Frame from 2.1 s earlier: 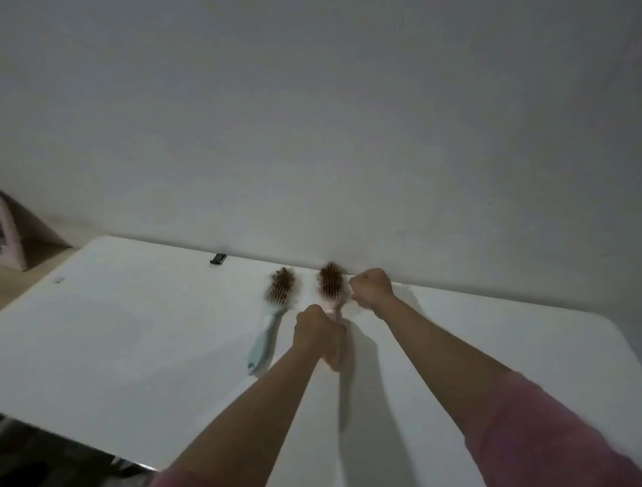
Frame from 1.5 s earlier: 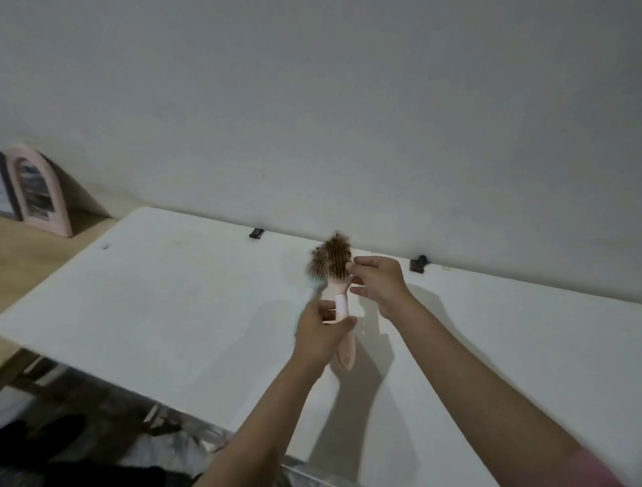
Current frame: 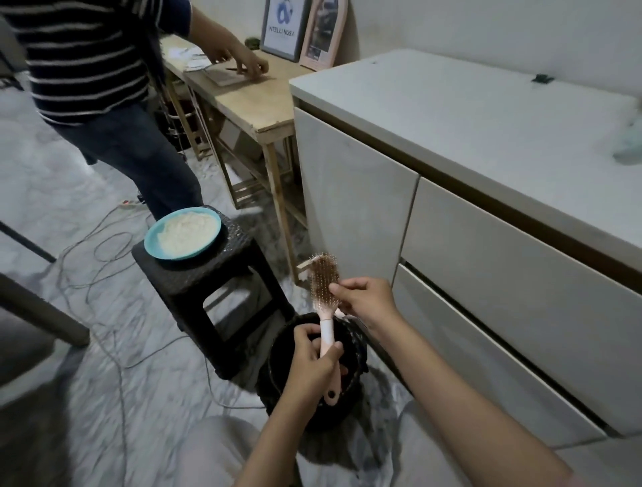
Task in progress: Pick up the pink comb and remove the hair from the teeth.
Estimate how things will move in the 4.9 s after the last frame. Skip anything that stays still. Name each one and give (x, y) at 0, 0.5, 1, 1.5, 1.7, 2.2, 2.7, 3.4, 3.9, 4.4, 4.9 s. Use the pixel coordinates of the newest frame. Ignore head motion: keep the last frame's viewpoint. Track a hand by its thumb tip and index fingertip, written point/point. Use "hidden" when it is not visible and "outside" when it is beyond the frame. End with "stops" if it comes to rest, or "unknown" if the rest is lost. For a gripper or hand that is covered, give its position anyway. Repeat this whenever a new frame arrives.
pink hairbrush: (326, 319) (301, 322) (301, 322) (224, 331) (194, 341) (226, 329) (251, 325) (266, 329) (247, 328) (206, 341) (247, 328)
left hand: (338, 342)/(326, 331) (308, 341)/(302, 334) (305, 337)/(305, 334) (233, 338)/(233, 338) (210, 347)/(211, 346) (236, 339)/(226, 338) (260, 338)/(252, 334) (272, 342)/(267, 338) (254, 339)/(258, 339) (217, 349)/(217, 348) (256, 344)/(249, 338)
right hand: (328, 287)/(334, 288) (317, 292)/(321, 299) (332, 300)/(332, 306) (368, 300)/(370, 310) (394, 300)/(395, 309) (352, 313)/(351, 311) (311, 294)/(312, 284) (293, 291)/(290, 293) (326, 290)/(323, 293) (358, 291)/(358, 290) (311, 302)/(318, 282)

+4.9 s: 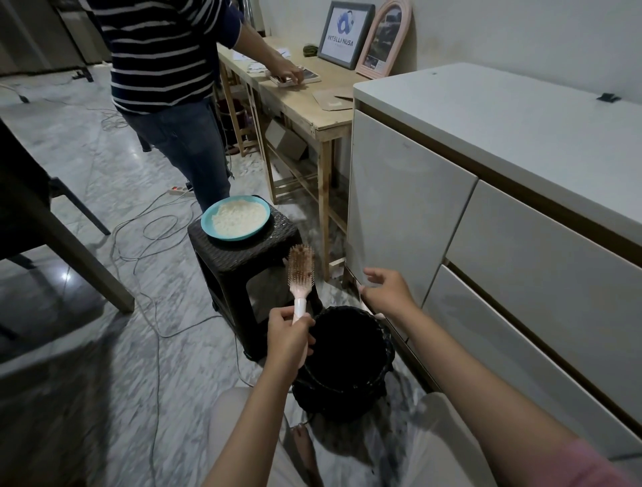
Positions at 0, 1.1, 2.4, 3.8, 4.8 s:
pink hairbrush: (300, 302) (321, 305) (272, 304) (327, 304) (263, 312)
left hand: (307, 317)/(301, 312) (325, 316)/(321, 313) (284, 316)/(271, 312) (334, 322)/(325, 317) (278, 322)/(274, 318)
right hand: (359, 286)/(366, 269) (343, 284)/(341, 282) (376, 298)/(368, 283) (339, 275)/(336, 275) (397, 271)/(397, 273)

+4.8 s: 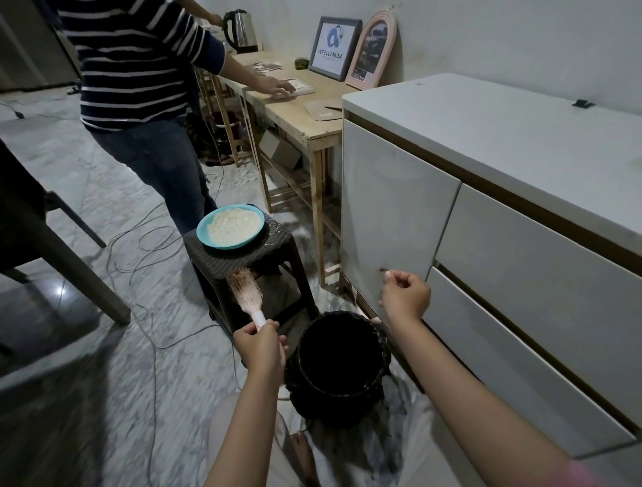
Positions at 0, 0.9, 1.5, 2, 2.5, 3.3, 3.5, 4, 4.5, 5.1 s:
pink hairbrush: (258, 317) (299, 310) (302, 310) (303, 311) (325, 307) (276, 314) (248, 322) (279, 316) (323, 319) (335, 317)
left hand: (273, 326)/(269, 322) (310, 321)/(300, 316) (314, 321)/(302, 316) (314, 322)/(303, 317) (334, 323)/(326, 318) (287, 323)/(283, 320) (264, 330)/(260, 326) (291, 326)/(280, 323) (334, 334)/(324, 330) (342, 339)/(332, 331)
right hand: (387, 273)/(387, 276) (359, 286)/(348, 275) (354, 279)/(342, 269) (350, 282)/(344, 268) (319, 259)/(345, 240) (343, 268)/(344, 269) (369, 267)/(372, 267) (363, 293)/(364, 274) (336, 273)/(343, 259) (355, 269)/(349, 268)

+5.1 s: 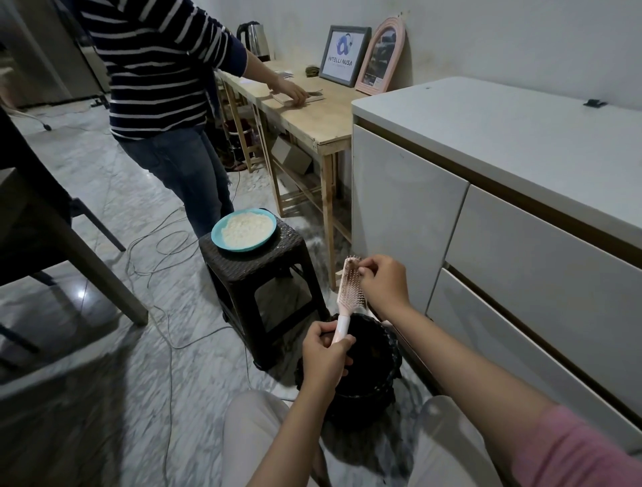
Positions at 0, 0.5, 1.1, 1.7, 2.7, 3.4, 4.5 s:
pink hairbrush: (344, 316) (321, 321) (285, 321) (308, 300) (281, 309) (297, 312) (332, 313)
left hand: (351, 337)/(342, 330) (329, 336)/(324, 331) (295, 332)/(287, 328) (315, 315)/(310, 308) (292, 320)/(287, 316) (308, 325)/(299, 319) (340, 329)/(330, 323)
right hand: (364, 269)/(358, 268) (376, 271)/(369, 271) (392, 280)/(390, 280) (359, 280)/(365, 276) (368, 252)/(377, 276) (371, 294)/(371, 298) (353, 270)/(353, 275)

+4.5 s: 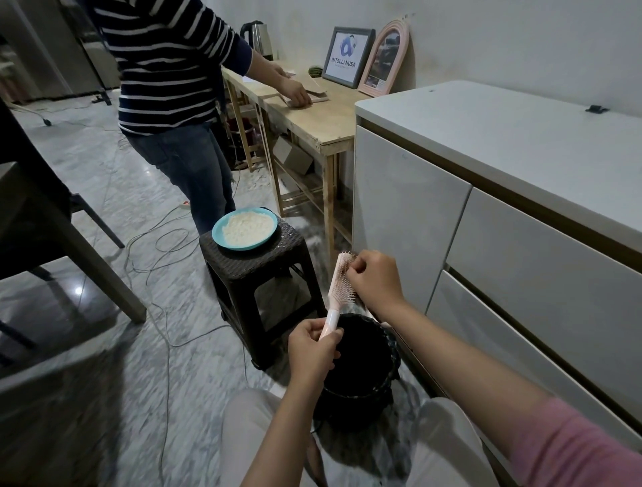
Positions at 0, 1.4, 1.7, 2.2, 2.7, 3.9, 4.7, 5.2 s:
pink hairbrush: (333, 312) (285, 308) (259, 303) (272, 300) (310, 297) (271, 300) (301, 298) (311, 298)
left hand: (341, 328)/(332, 323) (299, 320)/(296, 318) (277, 314)/(272, 312) (289, 311)/(280, 309) (321, 311)/(315, 307) (289, 314)/(281, 312) (316, 315)/(310, 310) (321, 315)/(317, 310)
right hand: (355, 270)/(355, 275) (390, 280)/(385, 279) (404, 296)/(399, 296) (397, 305)/(395, 305) (372, 290)/(377, 276) (371, 273)/(377, 275) (346, 264)/(357, 259) (344, 248)/(360, 269)

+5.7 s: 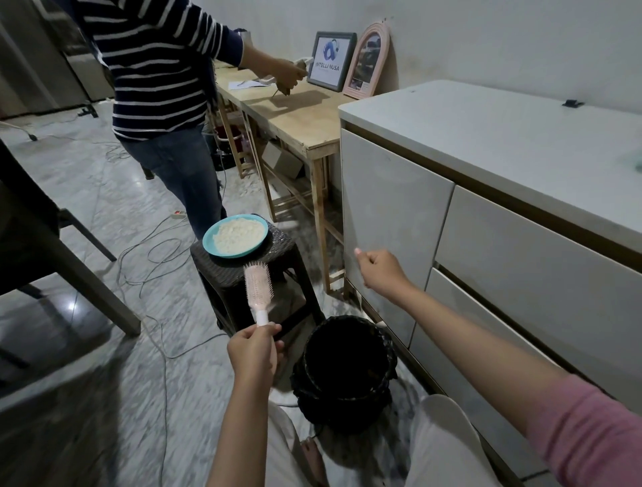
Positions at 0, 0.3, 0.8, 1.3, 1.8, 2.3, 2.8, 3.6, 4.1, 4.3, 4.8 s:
pink hairbrush: (262, 315) (263, 310) (295, 307) (318, 306) (318, 310) (297, 315) (318, 309) (314, 312) (300, 317) stops
left hand: (278, 328)/(277, 326) (278, 323)/(275, 321) (308, 324)/(301, 319) (331, 322)/(322, 318) (326, 327)/(320, 323) (304, 330)/(298, 326) (325, 326)/(320, 324) (315, 329)/(313, 322) (306, 333)/(301, 329) stops
right hand: (357, 247)/(366, 272) (346, 263)/(347, 285) (338, 279)/(346, 265) (308, 279)/(325, 257) (330, 286)/(334, 266) (354, 276)/(350, 275) (317, 274)/(332, 259) (352, 274)/(344, 274) (366, 272)/(363, 270) (369, 279)/(363, 276) (358, 282)/(361, 277)

